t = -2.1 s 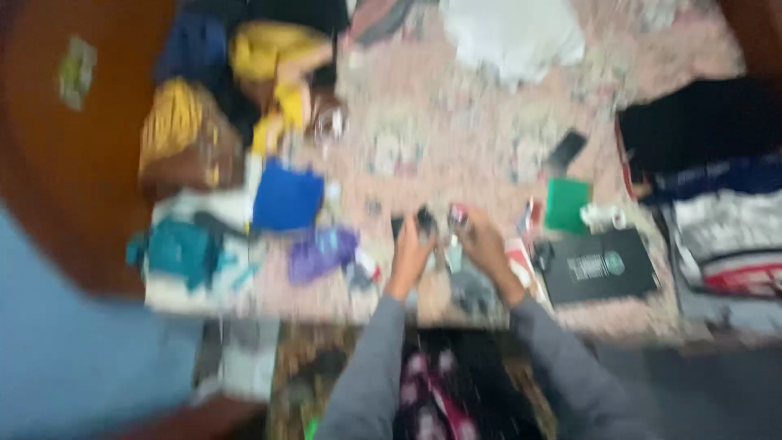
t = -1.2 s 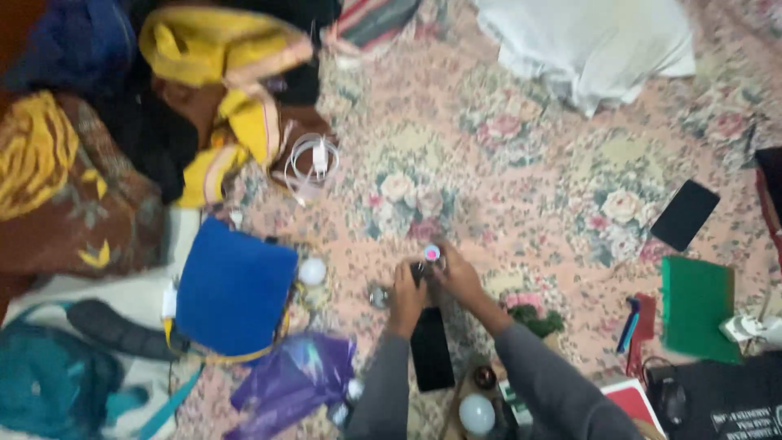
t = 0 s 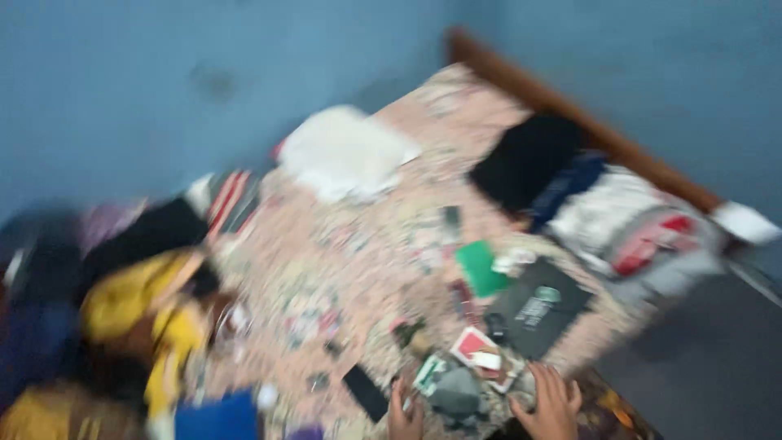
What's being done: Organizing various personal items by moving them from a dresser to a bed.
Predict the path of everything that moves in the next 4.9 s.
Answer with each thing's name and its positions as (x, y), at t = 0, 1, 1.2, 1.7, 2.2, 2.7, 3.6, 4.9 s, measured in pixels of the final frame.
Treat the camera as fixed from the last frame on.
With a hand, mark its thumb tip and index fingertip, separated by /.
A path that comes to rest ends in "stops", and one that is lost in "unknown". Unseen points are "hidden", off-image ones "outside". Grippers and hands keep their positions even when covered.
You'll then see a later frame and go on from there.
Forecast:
left hand: (417, 397)/(399, 373) outside outside unknown
right hand: (510, 399)/(530, 360) outside outside unknown

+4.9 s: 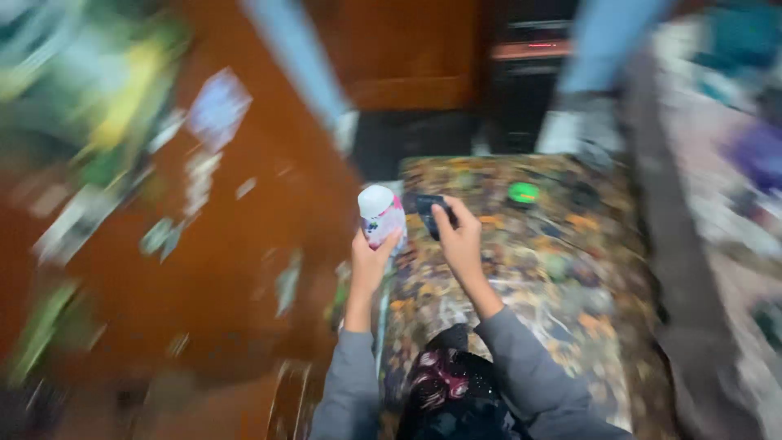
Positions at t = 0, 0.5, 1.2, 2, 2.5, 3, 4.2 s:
white and pink lotion bottle: (381, 220) (649, 173) outside outside outside outside hidden
black cosmetic tube: (433, 214) outside outside outside outside outside hidden
left hand: (398, 233)/(387, 218) (652, 193)/(649, 171) outside outside outside unknown
right hand: (435, 208)/(435, 202) outside outside outside outside outside outside

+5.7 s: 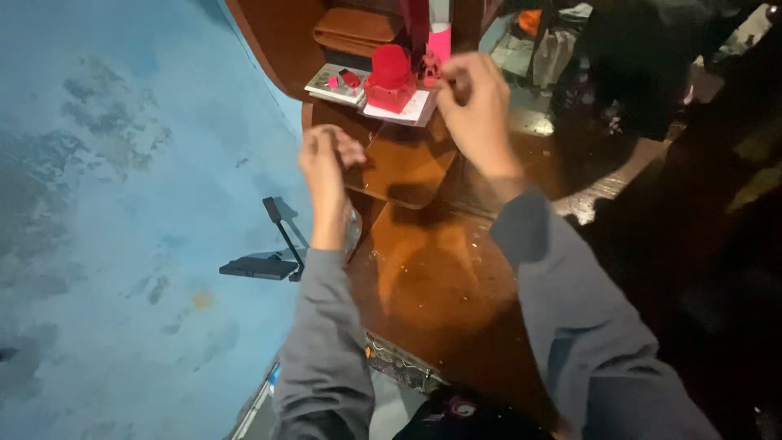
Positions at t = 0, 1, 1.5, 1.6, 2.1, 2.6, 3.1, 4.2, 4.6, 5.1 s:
red ring box with white paper: (391, 79) (392, 121) (362, 234) (352, 270) outside outside hidden hidden hidden hidden
left hand: (335, 126)/(337, 123) (375, 150)/(390, 152) (342, 245)/(356, 232) (332, 275)/(347, 262) outside/(241, 434) outside outside unknown
right hand: (432, 93)/(440, 64) (384, 146)/(395, 84) (360, 250)/(365, 200) (351, 282)/(353, 234) outside/(225, 415) outside outside unknown

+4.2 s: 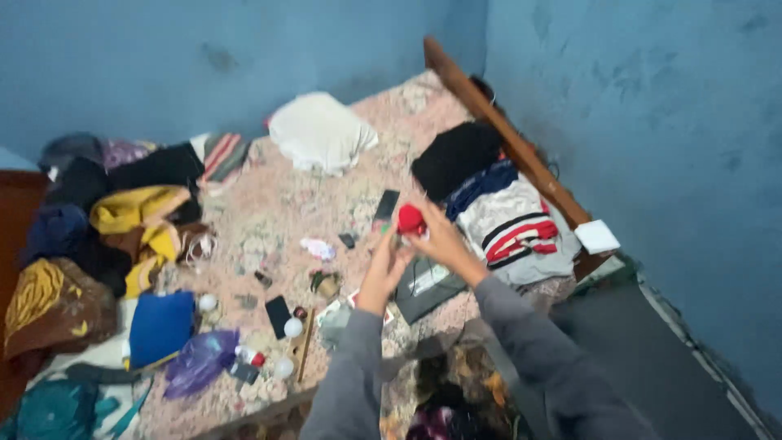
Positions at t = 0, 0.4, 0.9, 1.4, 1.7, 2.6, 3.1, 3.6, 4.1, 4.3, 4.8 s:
red ring box with white paper: (411, 221) (401, 171) (416, 194) (419, 209) (412, 198) (429, 215) stops
left hand: (394, 223)/(403, 214) (387, 175)/(397, 174) (410, 193)/(411, 198) (414, 206)/(414, 210) (408, 206)/(403, 204) unknown
right hand: (408, 236)/(411, 200) (400, 182)/(401, 149) (415, 200)/(415, 179) (416, 214)/(420, 195) (409, 207)/(414, 186) unknown

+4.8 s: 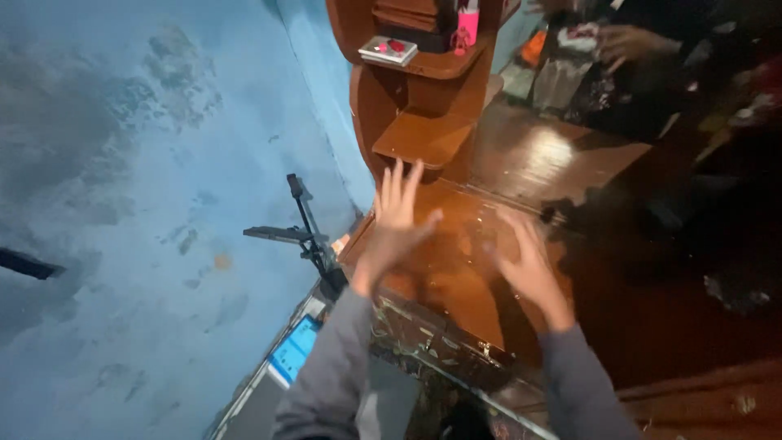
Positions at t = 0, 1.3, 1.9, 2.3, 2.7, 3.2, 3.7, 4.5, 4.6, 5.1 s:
flat white box with red and pink trinkets: (387, 50) (395, 43) (375, 113) (314, 228) (242, 316) outside outside outside outside outside
left hand: (440, 213)/(414, 161) (382, 46)/(387, 51) (361, 127)/(359, 125) (313, 239)/(308, 232) (254, 324)/(247, 313) outside/(226, 432) outside outside outside outside
right hand: (487, 248)/(499, 213) (474, 155)/(486, 116) (419, 140)/(424, 104) (320, 217)/(304, 200) (250, 301)/(235, 297) (235, 417)/(217, 429) outside outside outside unknown

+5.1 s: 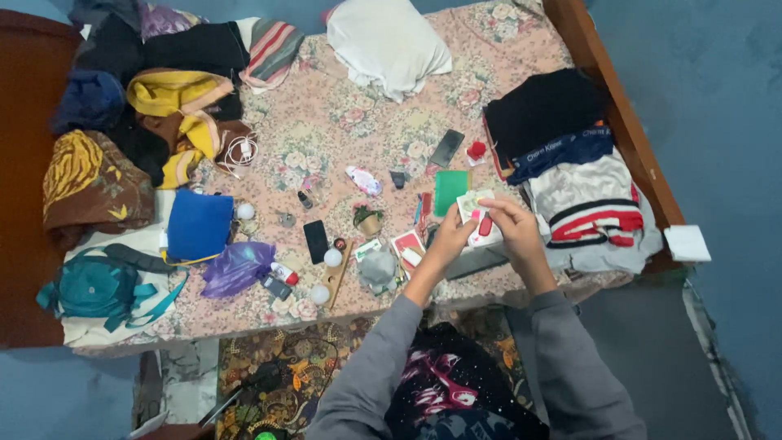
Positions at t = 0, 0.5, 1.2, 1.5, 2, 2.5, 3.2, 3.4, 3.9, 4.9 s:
flat white box with red and pink trinkets: (480, 218) (442, 189) (420, 166) (412, 164) (407, 182) hidden hidden hidden hidden hidden
left hand: (474, 220)/(470, 201) (446, 193)/(445, 183) (411, 159)/(417, 163) (404, 160)/(408, 167) (396, 170)/(394, 177) (456, 160)/(452, 141) outside outside outside unknown
right hand: (491, 213)/(480, 205) (451, 187)/(446, 182) (420, 153)/(419, 151) (413, 157)/(411, 158) (429, 170)/(426, 163) (655, 293)/(651, 287) outside outside outside unknown

